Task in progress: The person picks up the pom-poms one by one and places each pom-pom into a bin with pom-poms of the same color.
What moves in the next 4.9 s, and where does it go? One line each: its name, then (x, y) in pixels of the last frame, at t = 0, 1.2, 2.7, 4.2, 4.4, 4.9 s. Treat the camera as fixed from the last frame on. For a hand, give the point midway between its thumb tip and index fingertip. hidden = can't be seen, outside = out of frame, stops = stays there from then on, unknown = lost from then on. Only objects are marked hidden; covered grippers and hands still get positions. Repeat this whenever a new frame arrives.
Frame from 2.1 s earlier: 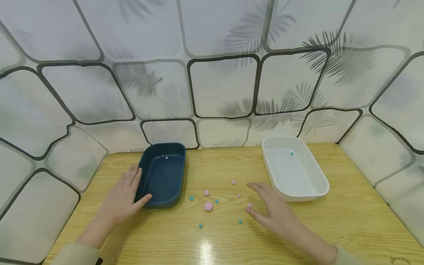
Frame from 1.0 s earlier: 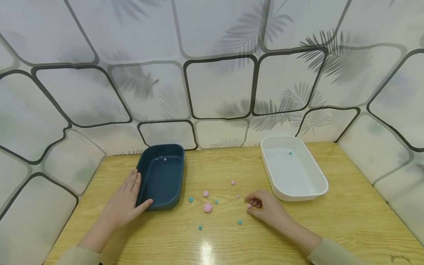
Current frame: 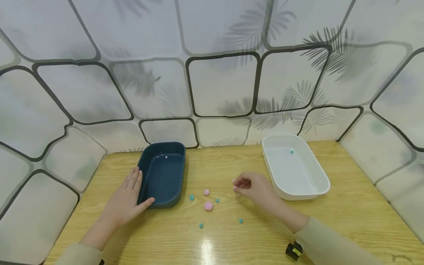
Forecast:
small pink pom-pom: (235, 188) (182, 161) (179, 176) stops
right hand: (234, 188) (182, 161) (171, 166) (228, 167) (231, 170) (233, 177)

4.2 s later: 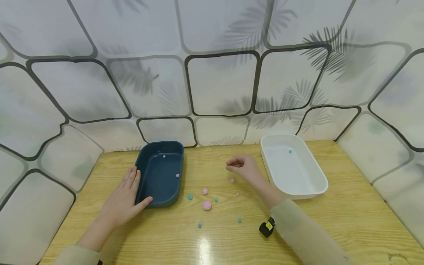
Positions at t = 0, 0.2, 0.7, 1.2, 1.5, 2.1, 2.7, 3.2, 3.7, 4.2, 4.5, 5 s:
small pink pom-pom: (233, 180) (233, 180) (233, 180) (232, 181) (232, 180) (230, 176) (210, 162) (191, 157) (176, 158) (170, 165) (170, 166) (170, 178)
right hand: (227, 166) (229, 170) (231, 176) (231, 180) (231, 180) (230, 176) (209, 162) (190, 157) (175, 158) (169, 166) stops

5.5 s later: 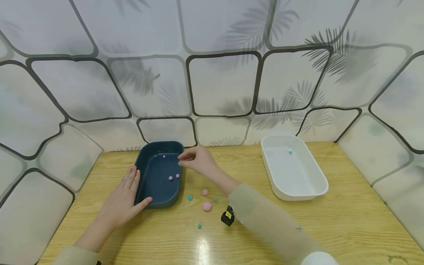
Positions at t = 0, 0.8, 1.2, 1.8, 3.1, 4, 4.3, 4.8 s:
tiny pink pom-pom: (237, 195) (237, 195) (237, 195) (237, 195) (237, 193) (220, 173) (208, 167) (190, 160)
right hand: (179, 161) (220, 163) (232, 176) (237, 189) (236, 193) (219, 173) (208, 166) (190, 160)

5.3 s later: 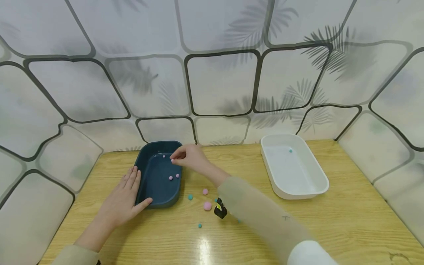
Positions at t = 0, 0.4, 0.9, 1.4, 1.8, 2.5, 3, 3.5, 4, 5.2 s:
tiny pink pom-pom: (172, 160) (169, 162) (172, 170) stops
right hand: (172, 160) (169, 163) (170, 163) (173, 161) (180, 162) (198, 170) (204, 178) (205, 186) stops

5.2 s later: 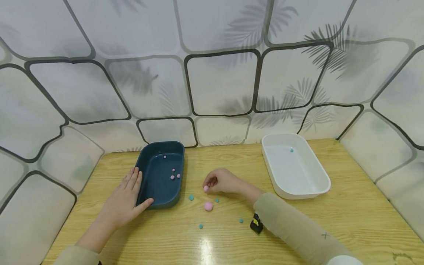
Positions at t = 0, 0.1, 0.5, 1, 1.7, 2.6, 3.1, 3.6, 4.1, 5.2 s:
medium pink pom-pom: (206, 188) (206, 188) (201, 181) (193, 173) (176, 163) (167, 168) (142, 200) stops
right hand: (205, 190) (205, 189) (200, 182) (191, 173) (175, 164) (165, 168) (167, 166) (168, 164) (178, 166) (203, 191)

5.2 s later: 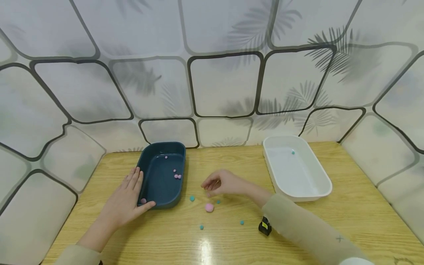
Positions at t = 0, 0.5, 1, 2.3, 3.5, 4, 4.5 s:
large pink pom-pom: (209, 208) (209, 208) (209, 208) (206, 193) (185, 164) (177, 162) (175, 163)
right hand: (205, 192) (206, 202) (208, 208) (204, 193) (183, 164) (175, 162) (174, 163)

